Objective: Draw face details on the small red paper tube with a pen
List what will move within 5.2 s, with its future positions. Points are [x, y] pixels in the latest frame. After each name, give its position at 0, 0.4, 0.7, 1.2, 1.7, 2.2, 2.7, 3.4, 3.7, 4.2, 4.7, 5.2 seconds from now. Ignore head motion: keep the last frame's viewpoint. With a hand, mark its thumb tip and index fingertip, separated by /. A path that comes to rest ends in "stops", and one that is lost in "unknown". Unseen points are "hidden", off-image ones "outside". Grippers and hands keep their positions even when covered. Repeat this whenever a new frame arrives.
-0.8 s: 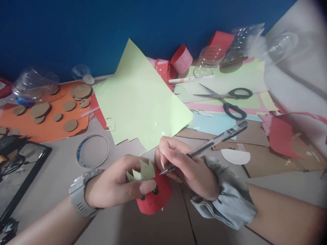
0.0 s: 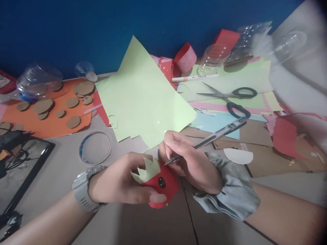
small red paper tube with eyes and green crown: [161, 184] [162, 180] [162, 181] [163, 182] [162, 183] [163, 183] [163, 183] [162, 183] [161, 182] [160, 182] [161, 180] [165, 176]
black ballpoint pen: [205, 142] [213, 147] [213, 141] [218, 144] [220, 145] [221, 146] [221, 145] [217, 145] [216, 145] [217, 146] [217, 145] [234, 149]
left hand: [170, 204]/[160, 192] [161, 197]/[155, 191] [160, 195]/[155, 197] [159, 196]/[154, 199] [159, 198]/[155, 197] [161, 199]/[155, 199] [158, 217]/[156, 187] [157, 181]/[147, 185] [157, 181]/[151, 185] [160, 176]/[149, 186] [158, 182]/[152, 186] [162, 189]/[160, 188]
right hand: [160, 138]/[170, 156] [152, 155]/[172, 156] [155, 142]/[177, 158] [157, 146]/[181, 161] [156, 147]/[180, 161] [156, 147]/[183, 163] [163, 143]/[176, 160] [162, 141]/[174, 158] [160, 142]/[174, 158] [160, 141]/[175, 159] [161, 143]/[176, 159] [174, 137]/[181, 156]

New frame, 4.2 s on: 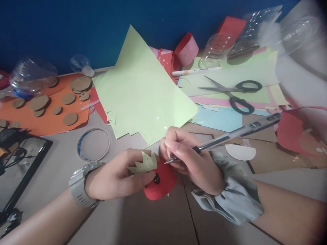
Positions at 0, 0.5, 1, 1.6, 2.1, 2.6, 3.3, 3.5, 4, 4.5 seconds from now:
small red paper tube with eyes and green crown: [159, 179] [160, 177] [164, 172] [164, 171] [166, 184] [167, 182] [167, 172] [166, 171] [163, 153] [159, 155]
black ballpoint pen: [220, 141] [220, 141] [239, 144] [232, 141] [247, 191] [244, 173] [248, 180] [250, 198] [244, 197] [245, 168]
left hand: [159, 173]/[148, 183] [157, 179]/[152, 183] [162, 186]/[159, 185] [162, 189]/[160, 183] [160, 204]/[158, 183] [161, 201]/[159, 182] [163, 192]/[163, 183] [164, 186]/[166, 177] [164, 168]/[166, 159] [169, 170]/[165, 156]
right hand: [159, 137]/[175, 156] [160, 139]/[176, 156] [174, 132]/[181, 153] [176, 124]/[178, 146] [165, 166]/[192, 181] [177, 152]/[183, 172] [176, 152]/[190, 178] [172, 155]/[197, 181] [178, 151]/[182, 160] [171, 144]/[184, 162]

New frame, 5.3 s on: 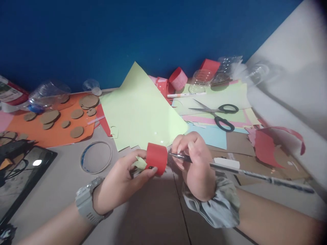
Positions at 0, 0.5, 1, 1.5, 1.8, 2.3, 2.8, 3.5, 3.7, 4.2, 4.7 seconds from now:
small red paper tube with eyes and green crown: [156, 159] [159, 162] [152, 165] [146, 154] [148, 154] [153, 157] [148, 156] [156, 158] [156, 156] [154, 152] [152, 153]
black ballpoint pen: [231, 170] [226, 167] [219, 172] [219, 170] [210, 159] [214, 166] [208, 160] [227, 177] [225, 173] [221, 173] [221, 178]
left hand: [156, 167]/[156, 163] [143, 165]/[164, 163] [148, 149]/[148, 168] [139, 149]/[154, 164] [140, 155]/[158, 160] [128, 145]/[148, 154] [136, 160]/[166, 158] [147, 155]/[141, 169] [149, 157]/[140, 169] [144, 148]/[136, 165] [139, 143]/[133, 161]
right hand: [186, 138]/[181, 154] [191, 140]/[177, 157] [195, 150]/[167, 157] [192, 140]/[169, 148] [188, 134]/[166, 142] [192, 139]/[169, 151] [186, 137]/[167, 152] [203, 147]/[183, 160] [200, 142]/[184, 157] [202, 144]/[181, 156] [201, 153]/[180, 159]

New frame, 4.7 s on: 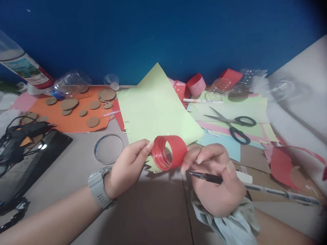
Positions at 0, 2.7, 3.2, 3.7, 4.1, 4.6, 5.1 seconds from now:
small red paper tube with eyes and green crown: [169, 152] [162, 167] [163, 165] [162, 165] [158, 154] [152, 139] [171, 149]
black ballpoint pen: [250, 186] [244, 205] [234, 199] [233, 199] [248, 207] [235, 180] [253, 166]
left hand: [154, 141]/[145, 158] [165, 155]/[165, 177] [161, 167]/[153, 176] [165, 167]/[155, 178] [160, 148]/[172, 143] [138, 122]/[158, 120] [175, 141]/[171, 133]
right hand: [226, 160]/[202, 162] [170, 167]/[180, 183] [166, 168]/[180, 181] [169, 169]/[183, 183] [181, 170]/[191, 186] [191, 134]/[184, 140] [208, 143]/[198, 148]

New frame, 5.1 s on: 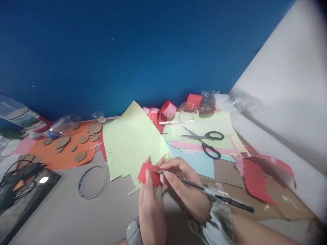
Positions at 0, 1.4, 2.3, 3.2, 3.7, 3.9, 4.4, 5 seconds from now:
small red paper tube with eyes and green crown: [150, 175] [158, 181] stops
black ballpoint pen: [202, 189] [216, 174] [219, 177] [218, 173] [218, 175] [218, 175] [217, 176] [218, 180]
left hand: [151, 167]/[151, 158] [159, 167]/[166, 162] [164, 171]/[164, 163] [160, 168]/[166, 163] [158, 168]/[169, 167] [159, 169]/[169, 167] [159, 166]/[165, 163] [157, 167]/[166, 163]
right hand: [164, 171]/[164, 174] [164, 157]/[177, 173] [167, 158]/[176, 172] [166, 160]/[176, 174] [167, 160]/[177, 175] [167, 160]/[177, 175] [169, 160]/[178, 178] [166, 164]/[175, 177]

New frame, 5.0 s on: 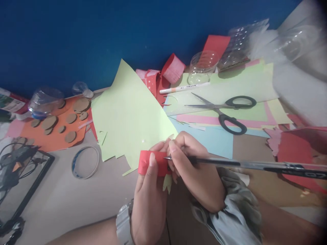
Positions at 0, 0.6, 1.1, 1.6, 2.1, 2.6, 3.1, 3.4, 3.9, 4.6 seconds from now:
black ballpoint pen: [245, 165] [258, 177] [252, 173] [252, 166] [254, 160] [260, 170] [258, 179] [252, 166] [247, 168] [242, 179]
left hand: [153, 147]/[165, 142] [155, 149]/[168, 141] [154, 149]/[168, 140] [156, 149]/[170, 142] [156, 149]/[172, 142] [155, 150]/[168, 143] [154, 149]/[170, 143] [155, 150]/[169, 143] stops
right hand: [164, 143]/[176, 159] [164, 145]/[177, 161] [163, 145]/[177, 160] [163, 144]/[176, 160] [167, 140]/[178, 161] [168, 143]/[178, 164] [166, 144]/[178, 166] [166, 143]/[177, 166] [166, 146]/[177, 168] [165, 149]/[177, 173]

